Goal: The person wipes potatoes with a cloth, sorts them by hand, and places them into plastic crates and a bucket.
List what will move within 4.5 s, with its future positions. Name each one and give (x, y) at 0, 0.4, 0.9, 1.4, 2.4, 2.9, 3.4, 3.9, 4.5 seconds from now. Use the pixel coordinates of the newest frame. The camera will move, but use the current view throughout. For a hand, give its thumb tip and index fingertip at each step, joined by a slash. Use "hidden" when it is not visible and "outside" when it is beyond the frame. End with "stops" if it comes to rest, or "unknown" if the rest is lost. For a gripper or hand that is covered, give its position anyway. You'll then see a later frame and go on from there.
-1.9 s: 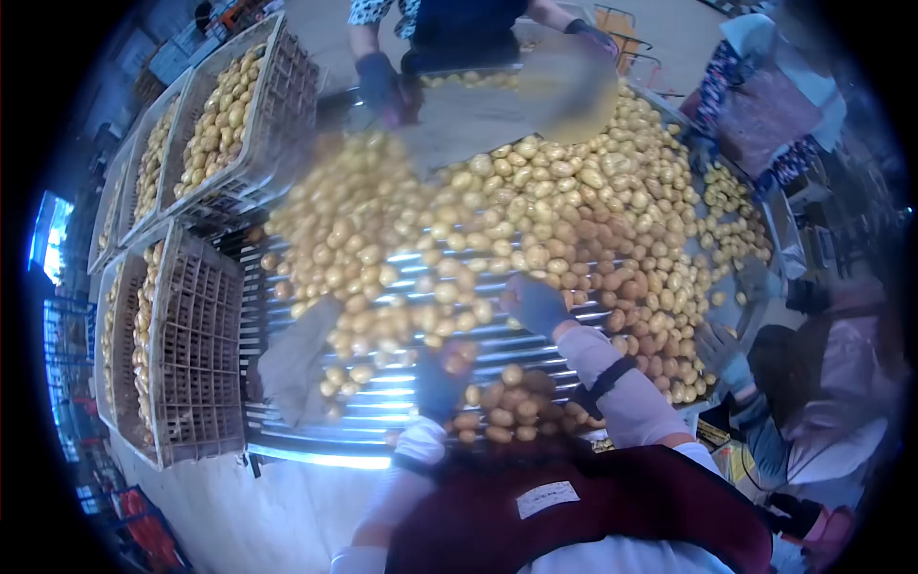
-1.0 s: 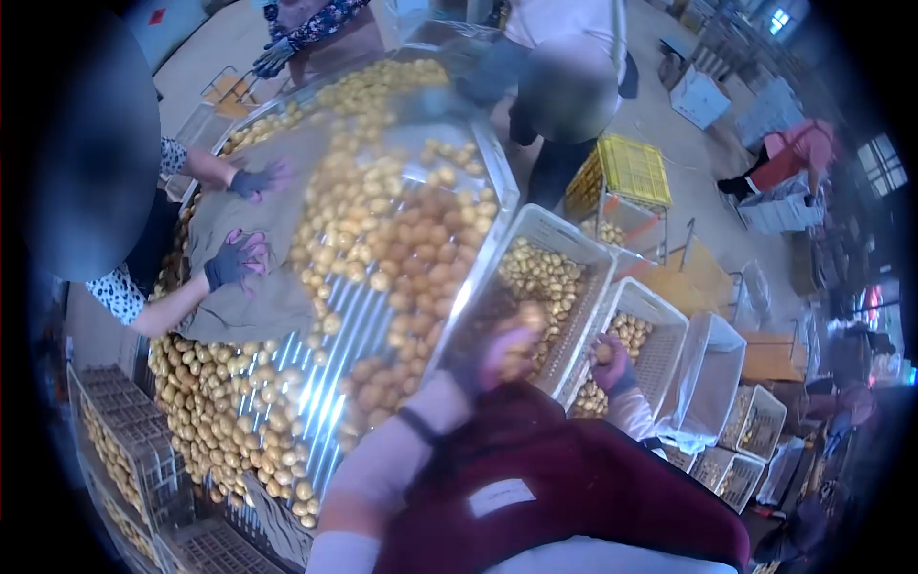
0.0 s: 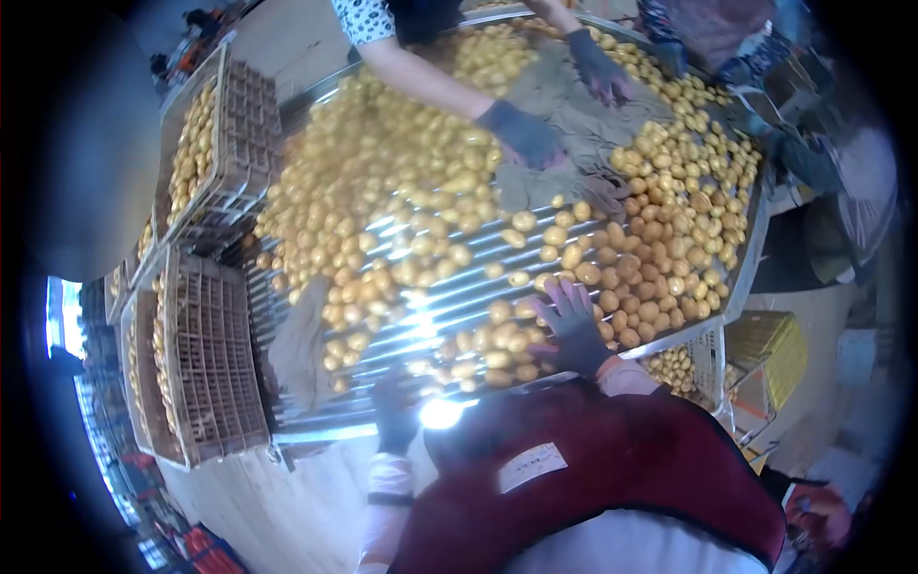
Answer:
gray-brown wiping cloth: (298, 349) (298, 349) (298, 349) (298, 349) (298, 349) (335, 319) (301, 319) (300, 275) (392, 217)
yellow potato: hidden hidden (612, 279) (682, 368) hidden hidden hidden hidden hidden
left hand: (433, 396)/(400, 367) (484, 334)/(463, 303) (503, 298)/(489, 270) (490, 313)/(475, 275) (391, 272)/(378, 266) (359, 276)/(358, 280) (267, 312)/(270, 311) (245, 242)/(257, 237) (413, 194)/(412, 185)
right hand: (529, 348)/(534, 301) (612, 284)/(616, 256) (605, 292)/(603, 272) (678, 363)/(681, 352) (636, 229)/(653, 215) (653, 290)/(656, 293) (630, 217)/(644, 207) (548, 190)/(559, 176) (632, 225)/(649, 212)

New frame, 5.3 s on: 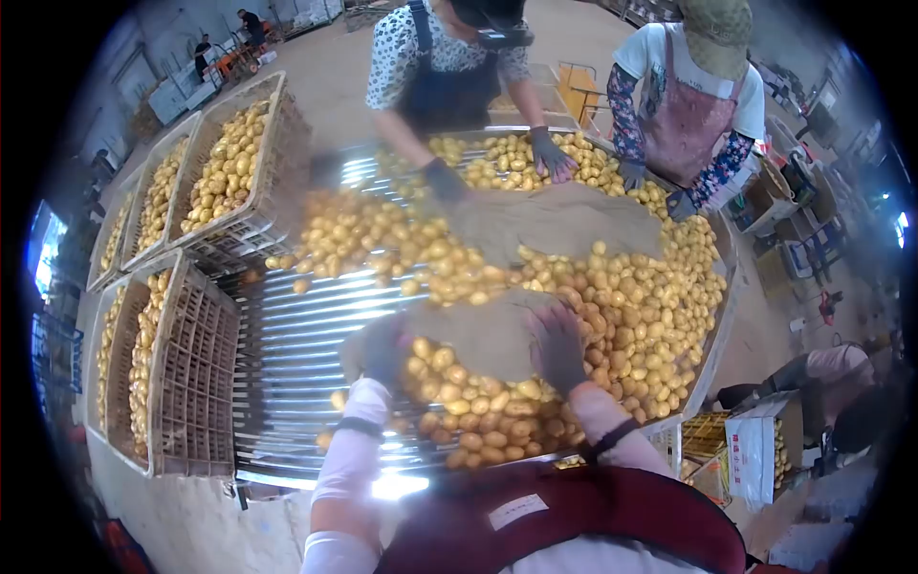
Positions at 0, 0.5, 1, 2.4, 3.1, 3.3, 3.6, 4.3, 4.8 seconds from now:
gray-brown wiping cloth: (480, 333) (508, 284) (511, 337) (505, 267) (505, 338) (510, 313) (526, 251) (503, 369) (499, 308)
left hand: (410, 338)/(404, 314) (314, 311)/(307, 296) (267, 374)/(277, 363) (489, 282)/(476, 253) (460, 331)/(455, 322) (441, 317)/(436, 312) (328, 246)/(326, 236) (398, 394)/(398, 374) (509, 307)/(484, 268)
right hand: (540, 336)/(539, 318) (719, 272)/(721, 261) (746, 303)/(748, 293) (511, 281)/(518, 259) (547, 298)/(544, 284) (614, 264)/(610, 246) (720, 222)/(718, 210) (599, 375)/(607, 355) (538, 277)/(560, 245)

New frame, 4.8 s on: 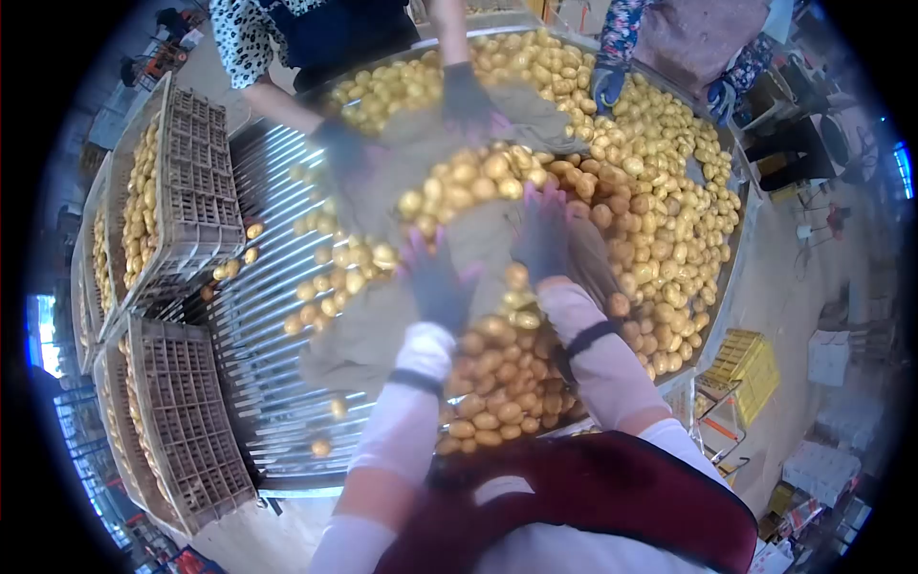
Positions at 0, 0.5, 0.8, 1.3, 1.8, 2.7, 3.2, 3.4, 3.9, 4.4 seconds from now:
gray-brown wiping cloth: (466, 273) (465, 279) (462, 275) (462, 289) (456, 350) (385, 459) (559, 476) (522, 485) (431, 521) (424, 551)
left hand: (477, 270)/(436, 231) (440, 305)/(434, 265) (449, 292)/(440, 255) (432, 292)/(424, 260) (385, 362)/(375, 336) (263, 432)/(266, 374) (460, 404)/(447, 368) (340, 406)/(333, 372) outside/(453, 556) (415, 522)/(430, 510)
right hand: (510, 225)/(532, 181) (492, 300)/(487, 267) (488, 282)/(487, 251) (492, 311)/(491, 291) (564, 292)/(562, 275) (643, 382)/(584, 314) unknown

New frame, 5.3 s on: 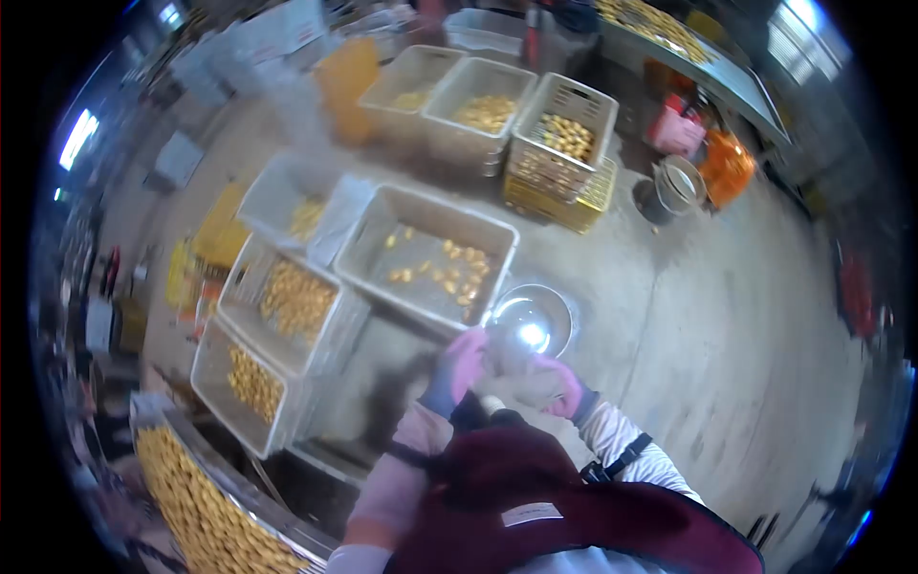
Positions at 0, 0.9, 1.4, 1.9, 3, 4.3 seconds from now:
gray-brown wiping cloth: (514, 380) (563, 344) (528, 357) (574, 321) (576, 315) (605, 322)
left hand: (485, 352)/(488, 336) (558, 300)/(561, 287) (513, 349)/(512, 347) (554, 263)/(575, 269) (595, 290)/(591, 285) (647, 324)/(653, 322)
right hand: (542, 359)/(511, 360) (560, 328)/(549, 316) (532, 342)/(542, 332) (592, 305)/(567, 304) (594, 303)/(561, 307) (602, 305)/(597, 292)

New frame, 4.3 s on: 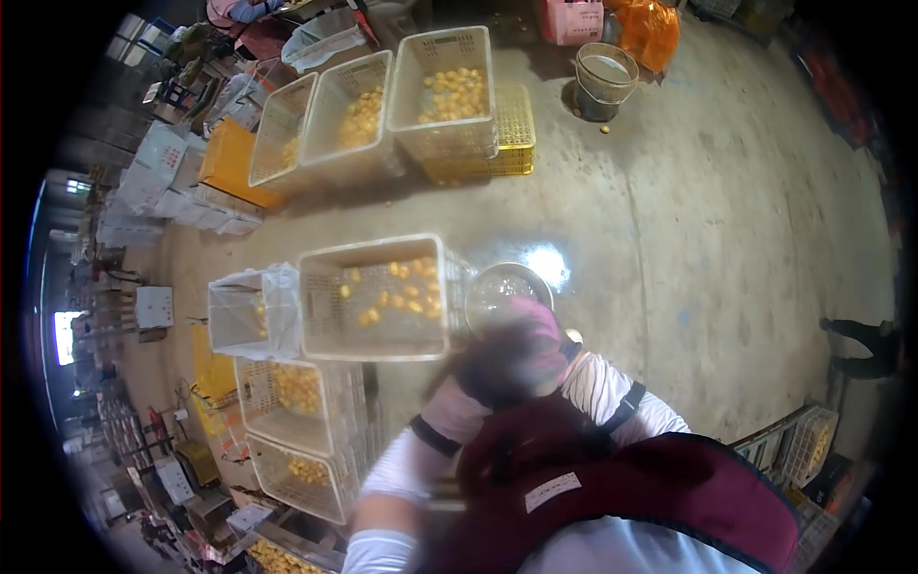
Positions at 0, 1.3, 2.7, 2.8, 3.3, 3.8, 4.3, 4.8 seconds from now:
gray-brown wiping cloth: (516, 359) (509, 370) (351, 564) outside outside outside stops
left hand: (554, 365)/(564, 355) (538, 305)/(533, 316) outside/(330, 571) outside outside outside outside outside
right hand: (522, 319)/(514, 302) (475, 427)/(484, 428) (316, 522)/(315, 518) (333, 555)/(335, 550) outside outside outside outside

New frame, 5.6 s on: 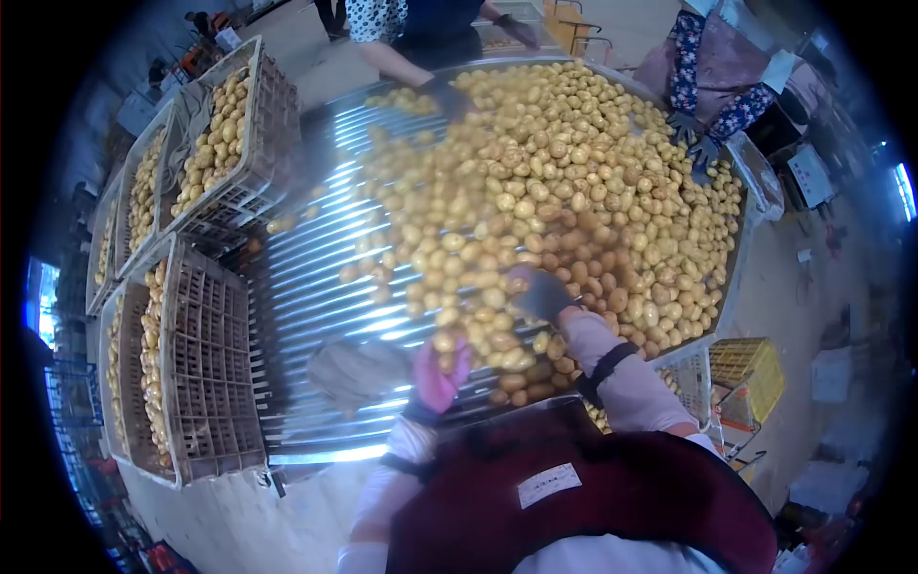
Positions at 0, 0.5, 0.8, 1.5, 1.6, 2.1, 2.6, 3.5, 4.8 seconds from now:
handful of yellow potatoes: (446, 352) (617, 371) (690, 486) hidden hidden hidden hidden hidden hidden
handful of yellow potatoes: hidden hidden hidden hidden hidden hidden (492, 403) (645, 413) hidden
left hand: (429, 340)/(452, 333) (626, 345)/(616, 370) (692, 471)/(696, 479) (484, 351)/(490, 332) (496, 358)/(507, 336) (517, 344)/(520, 317) (481, 414)/(488, 384) (632, 409)/(633, 373) (493, 356)/(479, 325)
right hand: (512, 298)/(511, 280) (619, 368)/(617, 336) (696, 486)/(694, 470) (545, 356)/(542, 345) (543, 344)/(541, 337) (530, 359)/(546, 351) (539, 342)/(525, 346) (670, 388)/(657, 378) (609, 298)/(628, 267)

